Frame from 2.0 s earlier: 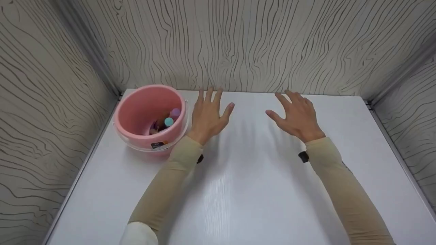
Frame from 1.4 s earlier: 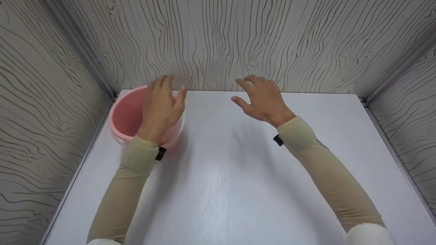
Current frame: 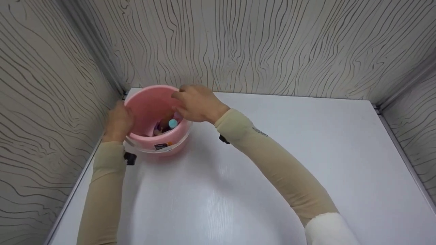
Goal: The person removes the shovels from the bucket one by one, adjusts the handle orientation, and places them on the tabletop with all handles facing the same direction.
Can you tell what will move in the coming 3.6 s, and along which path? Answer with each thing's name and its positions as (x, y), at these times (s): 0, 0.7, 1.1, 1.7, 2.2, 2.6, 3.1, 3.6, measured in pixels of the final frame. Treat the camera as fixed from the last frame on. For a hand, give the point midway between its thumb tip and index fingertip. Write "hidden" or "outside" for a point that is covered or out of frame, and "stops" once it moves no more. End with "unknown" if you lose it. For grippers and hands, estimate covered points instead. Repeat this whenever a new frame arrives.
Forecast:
right hand: (179, 110) (167, 123) (162, 128) (165, 129) (165, 128) (165, 126) (166, 123) (164, 119)

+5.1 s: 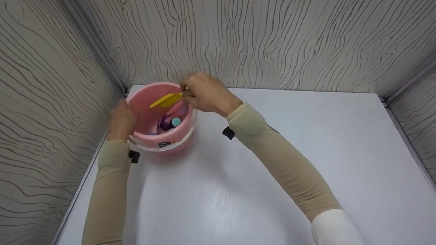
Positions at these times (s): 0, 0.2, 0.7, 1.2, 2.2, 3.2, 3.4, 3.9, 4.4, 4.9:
yellow toy shovel with wooden handle: (178, 96) (185, 94) (197, 97) (208, 105) (219, 120) (221, 131) (221, 132) (220, 133) (218, 134) (217, 135)
right hand: (187, 103) (192, 102) (205, 107) (215, 113) (225, 127) (226, 138) (225, 139) (223, 141) (223, 143) (222, 145)

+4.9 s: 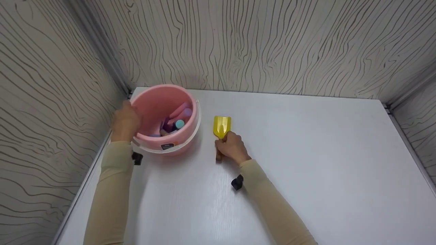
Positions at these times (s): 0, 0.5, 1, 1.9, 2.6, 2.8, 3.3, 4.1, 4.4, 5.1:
purple toy shovel with pink handle: (170, 119) (170, 119) (170, 119) (170, 119) (170, 119) (170, 119) (168, 123) (167, 125) (168, 122) (177, 104)
right hand: (224, 149) (225, 146) (219, 122) (185, 102) (177, 111) (176, 118) (175, 118) (194, 142) (173, 113) (190, 105)

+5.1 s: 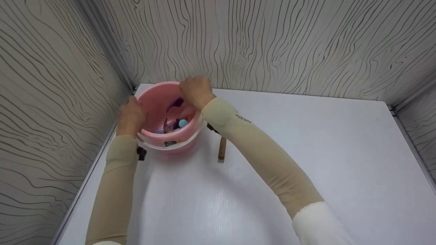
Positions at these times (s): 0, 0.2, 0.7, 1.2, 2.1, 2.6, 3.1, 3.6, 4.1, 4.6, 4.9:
purple toy shovel with pink handle: (181, 101) (183, 97) (194, 88) (210, 93) (242, 114) (248, 126) (248, 134) (247, 137) stops
right hand: (194, 102) (194, 100) (202, 95) (219, 104) (245, 126) (250, 137) (250, 143) (248, 147) (248, 149) (248, 152) (247, 155)

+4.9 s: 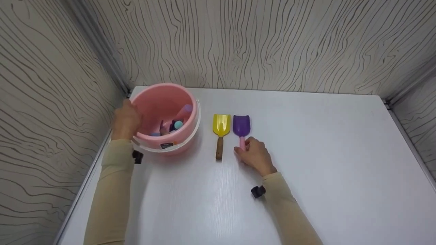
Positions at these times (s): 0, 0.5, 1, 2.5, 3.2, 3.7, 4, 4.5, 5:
purple toy shovel with pink handle: (242, 137) (242, 138) (242, 128) stops
purple toy shovel with pink handle: (174, 122) (174, 122) (174, 122) (174, 122) (174, 122) (173, 123) (172, 123) (171, 121) (170, 113)
right hand: (245, 154) (245, 155) (244, 142) (185, 115) (180, 115) (181, 116) (182, 114) (179, 113) (181, 110)

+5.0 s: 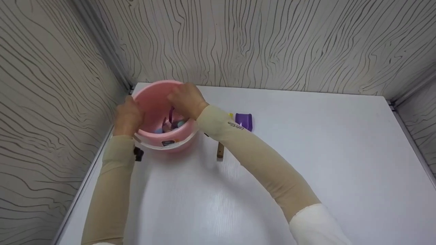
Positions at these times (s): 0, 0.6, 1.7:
purple toy shovel with pink handle: (172, 111) (176, 95) (209, 95)
right hand: (183, 108) (189, 100) (218, 108)

